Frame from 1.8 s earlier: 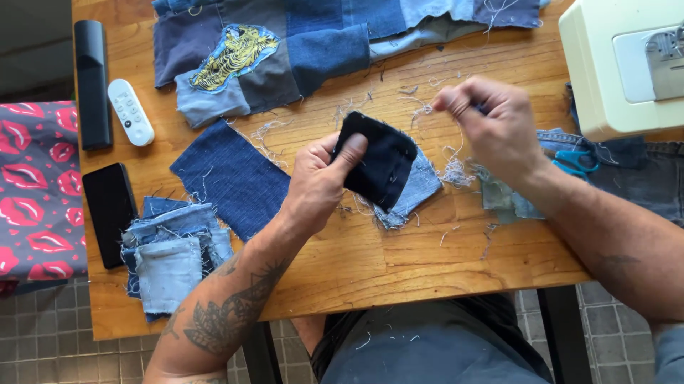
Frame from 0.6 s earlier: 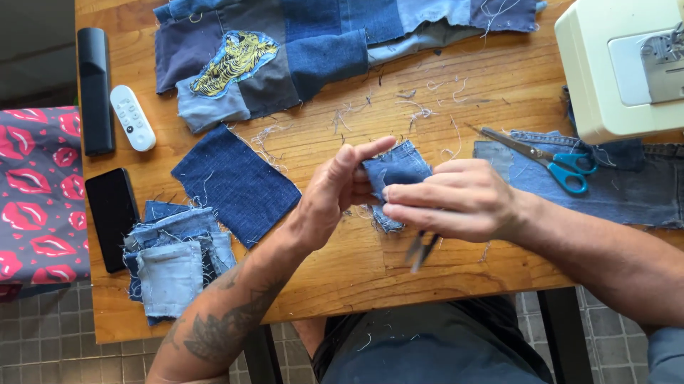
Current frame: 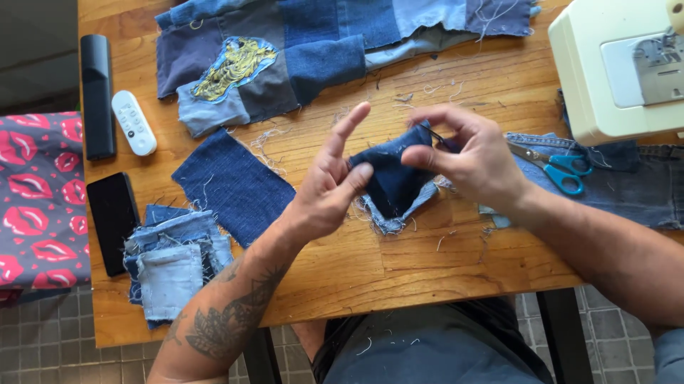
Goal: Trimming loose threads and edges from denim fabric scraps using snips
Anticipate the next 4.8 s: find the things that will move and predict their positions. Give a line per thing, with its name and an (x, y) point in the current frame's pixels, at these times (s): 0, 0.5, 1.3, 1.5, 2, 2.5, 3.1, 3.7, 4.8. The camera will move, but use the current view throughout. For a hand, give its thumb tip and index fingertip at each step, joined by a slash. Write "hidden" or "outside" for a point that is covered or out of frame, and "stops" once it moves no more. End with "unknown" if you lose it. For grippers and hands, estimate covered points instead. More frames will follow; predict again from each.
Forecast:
blue-handled thread snips: (444, 142) (449, 150) (469, 111) (485, 100) (481, 105) (442, 135) (456, 121) (425, 159) (428, 155)
blue denim square: (395, 171) (406, 179) (399, 149) (406, 137) (403, 134) (386, 139) (407, 169) (222, 245) (176, 268)
frayed two-sided denim square, light blue and dark: (400, 211) (400, 211) (400, 211) (400, 211) (400, 211) (400, 211) (400, 211) (400, 211) (420, 241)
left hand: (370, 169)/(361, 111) (397, 197)/(374, 127) (387, 184)/(360, 141) (373, 164)/(351, 139) (376, 173)/(380, 149) (364, 156)/(357, 135) (379, 185)/(396, 165) (212, 287)/(190, 256) (404, 192)/(398, 167)
right hand: (404, 153)/(408, 117) (410, 155)/(405, 165) (435, 112)/(422, 125) (455, 95)/(433, 109) (447, 100)/(436, 122) (399, 169)/(398, 143) (408, 129)/(403, 118) (399, 167)/(395, 152) (399, 164)/(405, 159)

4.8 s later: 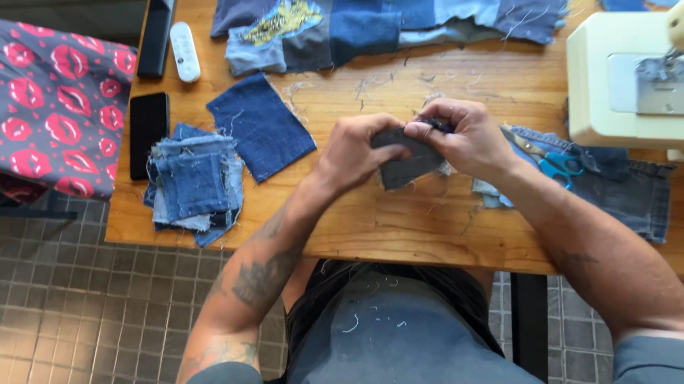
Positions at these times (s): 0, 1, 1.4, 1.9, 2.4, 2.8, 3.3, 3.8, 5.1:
blue-handled thread snips: (434, 124) (422, 174) (444, 135) (471, 88) (473, 87) (444, 114) (469, 104) (465, 103) (454, 109)
frayed two-sided denim square, light blue and dark: (408, 158) (398, 102) (418, 137) (411, 111) (417, 113) (403, 142) (424, 132) (414, 139) (399, 114)
left hand: (406, 156)/(405, 131) (389, 84)/(385, 75) (411, 111)/(419, 95) (395, 73)/(391, 67) (355, 47)/(352, 42) (362, 51)/(361, 46) (405, 94)/(418, 64) (405, 120)/(412, 85) (397, 110)/(394, 50)
right hand: (407, 127)/(413, 124) (396, 171)/(402, 160) (428, 124)/(431, 90) (441, 93)/(443, 94) (441, 95)/(437, 80) (416, 135)/(409, 120) (438, 124)/(428, 101) (443, 101)/(438, 99) (423, 122)/(415, 92)

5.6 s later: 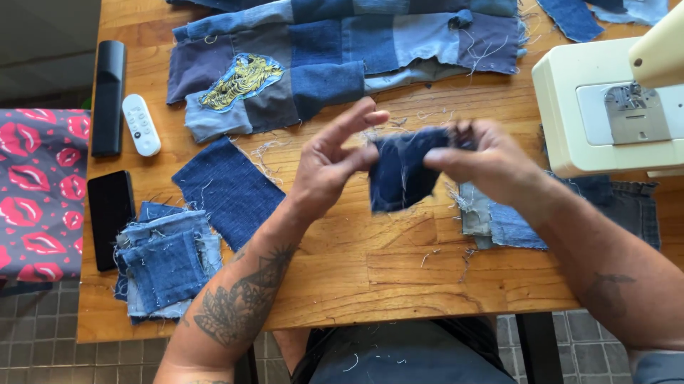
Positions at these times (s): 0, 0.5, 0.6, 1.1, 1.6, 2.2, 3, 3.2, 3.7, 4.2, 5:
blue-handled thread snips: (462, 139) (457, 155) (463, 131) (421, 189) (482, 121) (441, 173) (420, 198) (411, 200) (415, 194) (418, 190) (437, 160)
frayed two-sided denim square, light blue and dark: (406, 169) (410, 203) (403, 173) (395, 156) (391, 162) (392, 178) (397, 206) (397, 209) (396, 213) (399, 202) (394, 188)
left hand: (377, 152)/(368, 101) (397, 184)/(397, 174) (397, 172)/(394, 166) (387, 153)/(396, 144) (372, 155)/(371, 156) (398, 179)/(386, 148) (404, 188)/(400, 147) (401, 195)/(403, 145) (403, 198)/(402, 137) (402, 195)/(404, 171) (395, 183)/(390, 146)
right hand: (429, 158)/(436, 155) (418, 171)/(427, 177) (422, 136)/(425, 138) (412, 163)/(406, 162) (450, 106)/(453, 107) (410, 154)/(410, 159) (409, 176)/(396, 177) (415, 184)/(405, 179) (413, 183)/(400, 178) (420, 170)/(410, 168) (421, 160)/(415, 148)

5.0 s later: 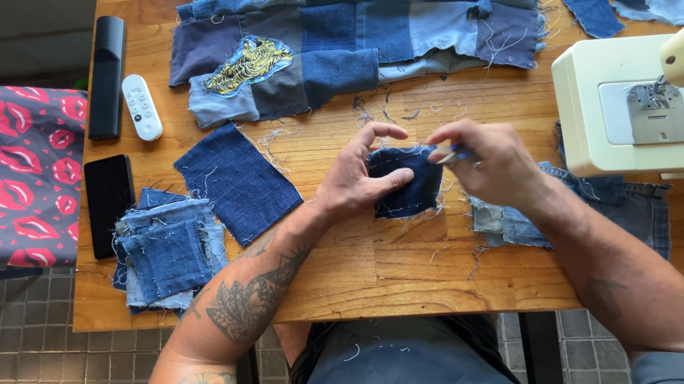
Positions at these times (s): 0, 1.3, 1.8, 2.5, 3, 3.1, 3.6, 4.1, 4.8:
blue-handled thread snips: (453, 155) (441, 163) (454, 151) (448, 160) (457, 154) (465, 146) (467, 142) (469, 139) (448, 147)
frayed two-sided denim square, light blue and dark: (406, 181) (405, 185) (404, 182) (402, 185) (405, 185) (406, 183) (399, 166) (408, 163) (386, 153)
left hand: (408, 176)/(403, 139) (412, 181)/(410, 127) (409, 181)/(407, 127) (408, 173)/(408, 126) (414, 174)/(416, 128) (414, 171)/(415, 125) (404, 155)/(398, 109) (401, 154)/(396, 106) (417, 147)/(402, 122)
right hand: (436, 154)/(431, 141) (434, 158)/(427, 154) (433, 149)/(425, 139) (433, 160)/(425, 150) (450, 151)/(445, 147) (453, 139)/(454, 135) (456, 117)/(436, 129) (437, 138)/(437, 156) (447, 129)/(430, 121)

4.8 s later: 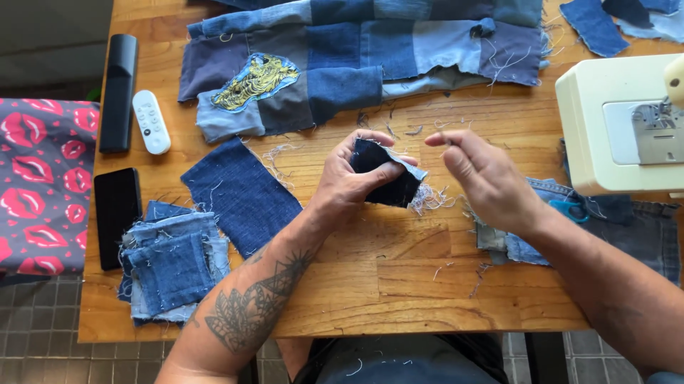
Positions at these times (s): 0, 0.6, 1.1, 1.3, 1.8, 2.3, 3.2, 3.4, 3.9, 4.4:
blue-handled thread snips: (449, 166) (433, 172) (454, 176) (451, 177) (456, 166) (486, 139) (477, 142) (446, 162) (429, 167) (428, 166)
frayed two-sided denim square, light blue and dark: (387, 174) (378, 173) (409, 209) (410, 202) (400, 201) (404, 206) (398, 205) (392, 197) stops
left hand: (418, 169)/(403, 143) (400, 159)/(388, 146) (423, 197)/(414, 151) (424, 201)/(418, 152) (418, 188)/(394, 122) (418, 195)/(389, 118) (411, 187)/(397, 127) (406, 177)/(389, 117) stops
right hand: (448, 150)/(431, 141) (426, 178)/(424, 172) (413, 189)/(413, 173) (415, 175)/(416, 178) (416, 181)/(420, 166) (442, 142)/(446, 146) (442, 142)/(443, 147) (447, 172)/(455, 166) (430, 175)/(438, 163) (428, 171)/(439, 164)

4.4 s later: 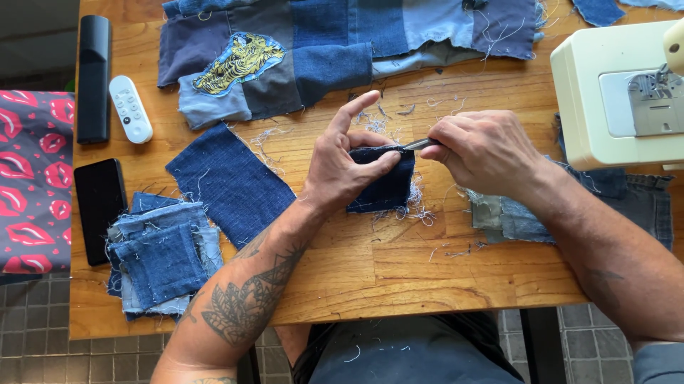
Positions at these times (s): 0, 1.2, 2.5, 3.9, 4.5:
blue-handled thread snips: (421, 144) (423, 146) (436, 215) (458, 158) (495, 126)
frayed two-sided denim square, light blue and dark: (382, 180) (385, 181) (405, 156) (410, 190) (410, 181)
left hand: (395, 159)/(379, 96) (398, 160)/(382, 100) (377, 139)/(387, 110) (415, 189)/(420, 177) (412, 174)/(418, 159)
right hand: (421, 149)/(432, 142) (428, 152)/(433, 141) (427, 174)/(411, 181) (410, 156)/(411, 151) (453, 107)/(455, 115)

